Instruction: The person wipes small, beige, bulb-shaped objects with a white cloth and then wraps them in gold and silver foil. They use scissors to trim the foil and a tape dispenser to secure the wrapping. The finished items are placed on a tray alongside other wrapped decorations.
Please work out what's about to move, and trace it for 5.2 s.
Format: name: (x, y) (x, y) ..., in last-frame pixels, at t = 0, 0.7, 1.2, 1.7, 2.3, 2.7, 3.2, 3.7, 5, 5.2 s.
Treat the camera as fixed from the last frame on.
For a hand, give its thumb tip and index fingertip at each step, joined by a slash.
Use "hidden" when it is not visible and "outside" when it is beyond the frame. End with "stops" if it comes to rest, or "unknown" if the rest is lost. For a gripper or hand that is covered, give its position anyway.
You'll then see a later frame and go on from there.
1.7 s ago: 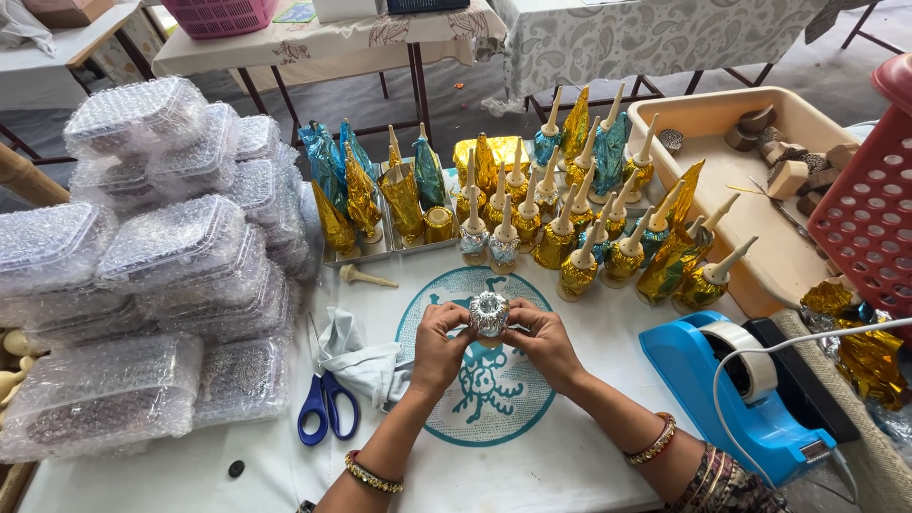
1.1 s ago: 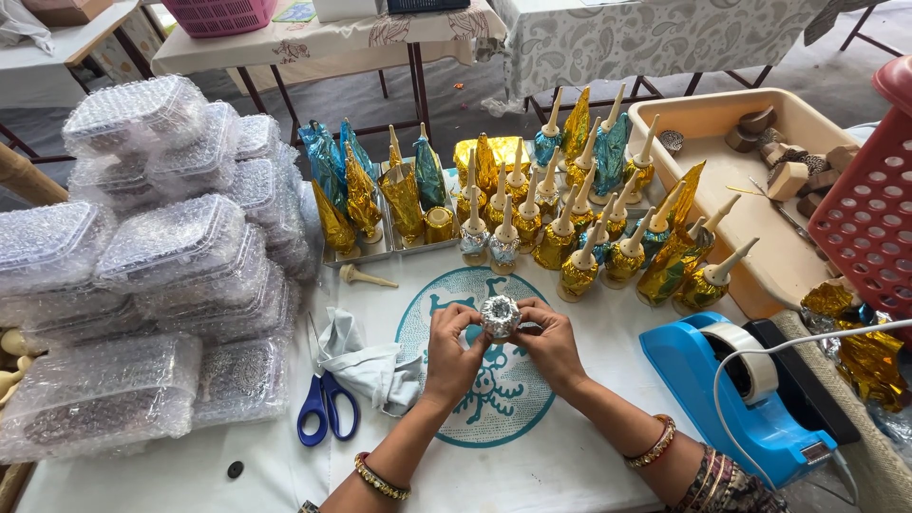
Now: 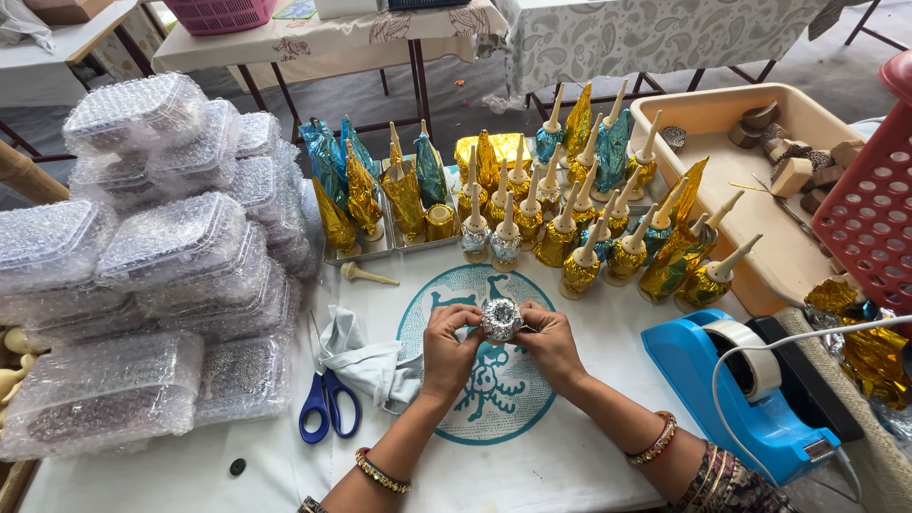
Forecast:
small wooden vase wrapped in silver foil: (500, 319) (495, 316) (483, 299) (489, 306) (492, 310) (489, 308) (503, 303) (485, 310) (489, 310) (494, 317)
right hand: (501, 334)/(495, 321) (507, 334)/(499, 326) (598, 365)/(597, 349) (797, 415)/(800, 413) (817, 433)/(835, 406) (827, 453)/(847, 437) (859, 451)/(890, 442) (516, 338)/(513, 330) (505, 326)/(513, 304) (512, 329)/(518, 308)

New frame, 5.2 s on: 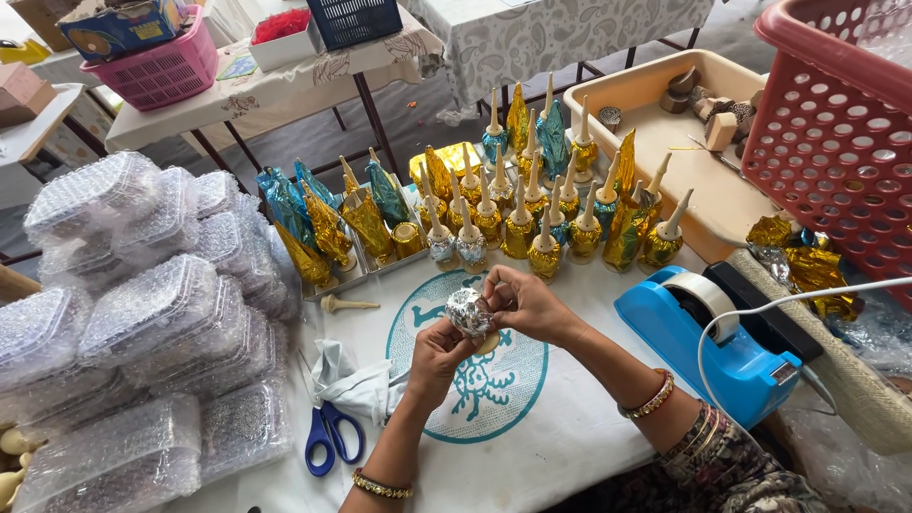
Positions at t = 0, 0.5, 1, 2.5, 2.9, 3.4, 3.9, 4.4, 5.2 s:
pointed wooden stopper: (345, 304) (345, 304) (345, 304) (345, 304) (345, 304) (345, 304) (347, 305) (365, 297) (478, 288)
left hand: (476, 338)/(480, 325) (473, 336)/(476, 319) (463, 326)/(463, 312) (465, 326)/(464, 316) (463, 332)/(456, 325) (440, 339)/(445, 308) (328, 319)/(333, 309) (355, 308)/(362, 304) (489, 330)/(460, 262)
right hand: (488, 321)/(489, 299) (483, 317)/(490, 313) (475, 321)/(470, 314) (473, 342)/(462, 300) (462, 346)/(461, 303) (466, 344)/(464, 301) (500, 318)/(487, 269) (506, 309)/(491, 273) (478, 306)/(474, 289)

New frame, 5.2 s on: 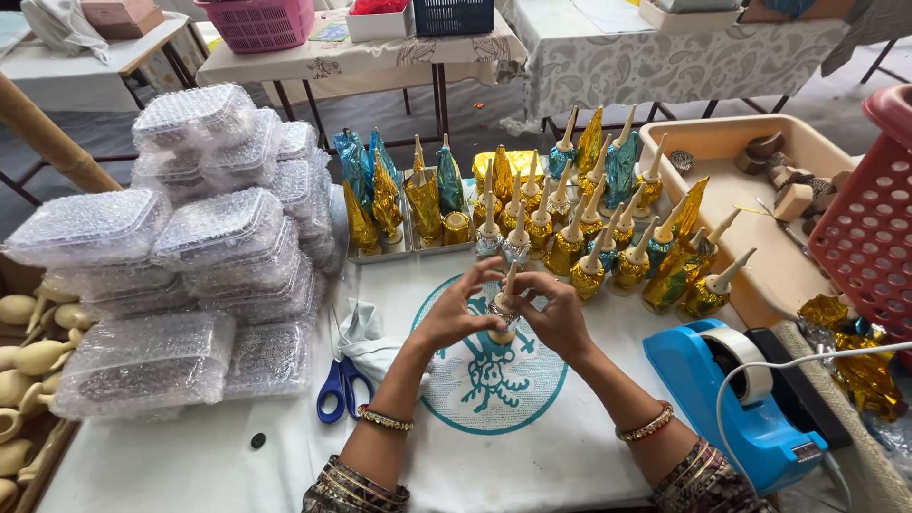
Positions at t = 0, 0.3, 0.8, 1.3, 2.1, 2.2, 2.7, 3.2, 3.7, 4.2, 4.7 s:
small wooden vase wrapped in silver foil: (503, 313) (497, 311) (493, 311) (496, 318) (539, 272) stops
pointed wooden stopper: (509, 285) (505, 285) (497, 291) (498, 291) (543, 244) (544, 244) (542, 248) (539, 244) stops
left hand: (511, 326)/(499, 255) (510, 336)/(511, 285) (507, 332)/(505, 283) (475, 328)/(487, 261) (472, 309)/(476, 271) (471, 310)/(476, 271) (471, 309)/(476, 271) (470, 309)/(476, 270) (470, 309)/(475, 271) (469, 305)/(472, 268) (421, 274)/(427, 262)
right hand: (506, 302)/(505, 285) (501, 299)/(503, 287) (502, 301)/(503, 291) (502, 296)/(509, 258) (541, 239)/(542, 226) (539, 239)/(541, 222) (537, 229)/(541, 222) (527, 229)/(542, 219) (545, 219)/(542, 215) (471, 362)/(465, 328) (476, 358)/(467, 334)

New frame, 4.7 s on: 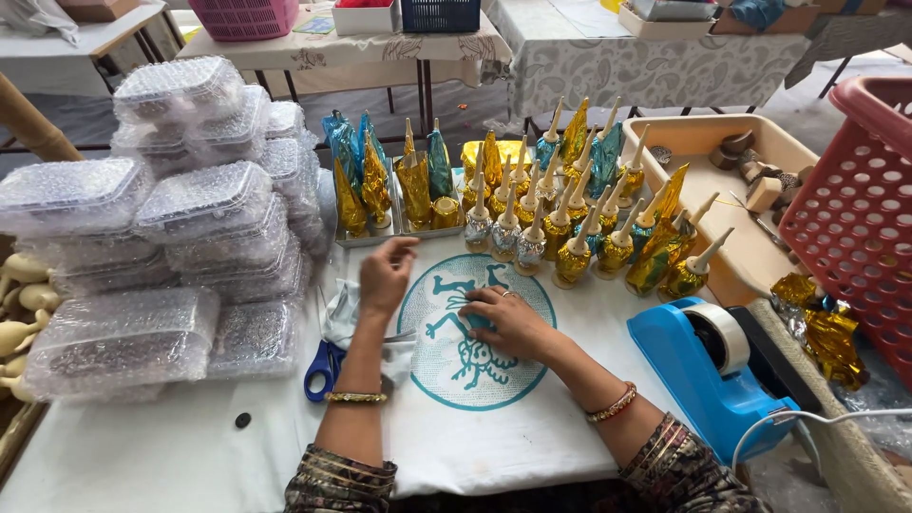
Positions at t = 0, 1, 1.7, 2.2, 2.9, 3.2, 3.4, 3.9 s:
left hand: (415, 256)/(420, 244) (399, 261)/(394, 276) (410, 260)/(396, 276) (421, 275)/(404, 281) (416, 274)/(407, 277) (418, 272)/(404, 278) (416, 276)/(408, 279) (420, 280)/(415, 282)
right hand: (469, 337)/(460, 314) (468, 334)/(460, 317) (468, 332)/(461, 318) (468, 334)/(462, 318) (685, 361)/(678, 352) (786, 366)/(790, 346) (756, 367)/(752, 367) (813, 340)/(821, 332)

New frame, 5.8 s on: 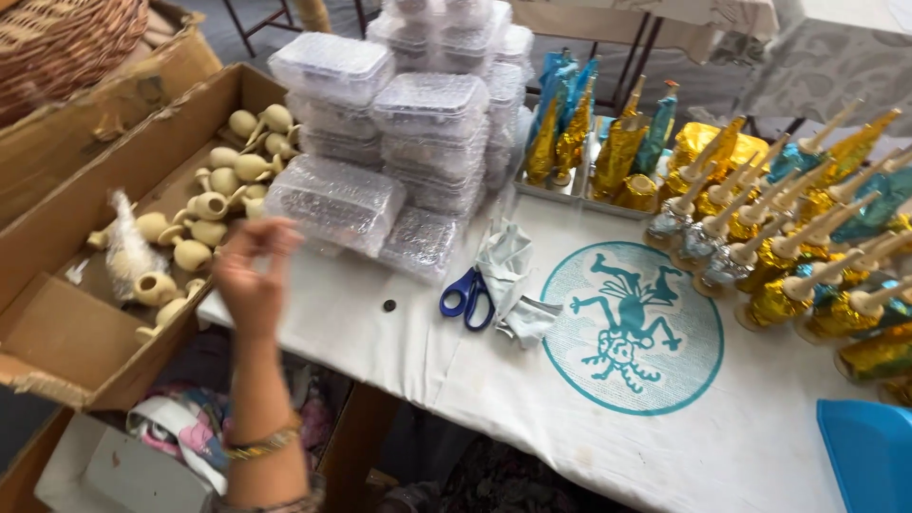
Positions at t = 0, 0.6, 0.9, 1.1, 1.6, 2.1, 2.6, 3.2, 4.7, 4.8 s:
white wiping cloth: (510, 282) (510, 282) (510, 282) (510, 282) (510, 282) (510, 282) (510, 282) (510, 282) (510, 282) (546, 316)
bare beige bulb-shaped wooden vase: hidden hidden hidden hidden hidden hidden hidden (216, 210) (661, 284) (657, 286)
left hand: (289, 227)/(290, 226) (265, 235)/(265, 236) (264, 252)/(257, 243) (259, 253)/(257, 246) (253, 248)/(252, 224) (254, 246)/(249, 247) (257, 218)/(255, 205) (238, 208)/(238, 221) (573, 328)/(592, 276) (549, 335)/(574, 287)
right hand: (876, 451)/(850, 442) (629, 446)/(611, 428) (640, 448)/(620, 427) (642, 447)/(623, 427) (638, 445)/(623, 426) (644, 449)/(623, 432) (632, 445)/(616, 424) (634, 441)/(621, 422) (643, 306)/(662, 272) (643, 307)/(662, 272)

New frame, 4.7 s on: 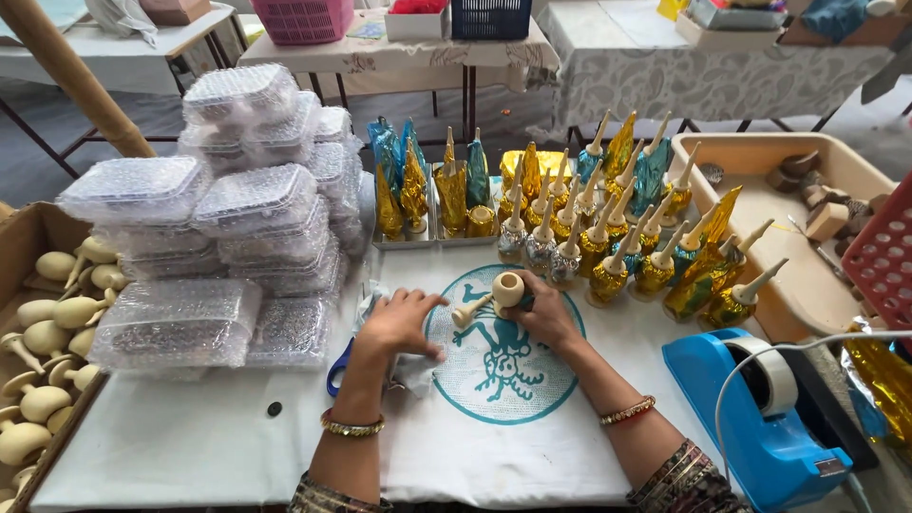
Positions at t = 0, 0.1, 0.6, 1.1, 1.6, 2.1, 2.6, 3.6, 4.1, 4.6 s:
white wiping cloth: (408, 369) (411, 359) (515, 291) (458, 284) (461, 284) (472, 295) (475, 310) (477, 306) (465, 323) (516, 315)
bare beige bulb-shaped wooden vase: (507, 289) (505, 291) (492, 298) (478, 306) (497, 295) (498, 294) (489, 304) (498, 289) (485, 330) hidden
left hand: (444, 359)/(448, 303) (425, 374)/(436, 318) (501, 283)/(510, 279) (467, 265)/(484, 272) (460, 270)/(477, 271) (481, 281)/(488, 276) (482, 268)/(495, 281) (473, 271)/(498, 272) (487, 284)/(494, 297) (512, 288)/(504, 273)
right hand: (499, 314)/(505, 277) (500, 315)/(505, 278) (500, 310)/(496, 300) (488, 325)/(476, 294) (524, 294)/(496, 301) (522, 285)/(495, 283) (494, 310)/(491, 298) (494, 312)/(494, 289) (481, 337)/(487, 324) (496, 323)/(495, 312)

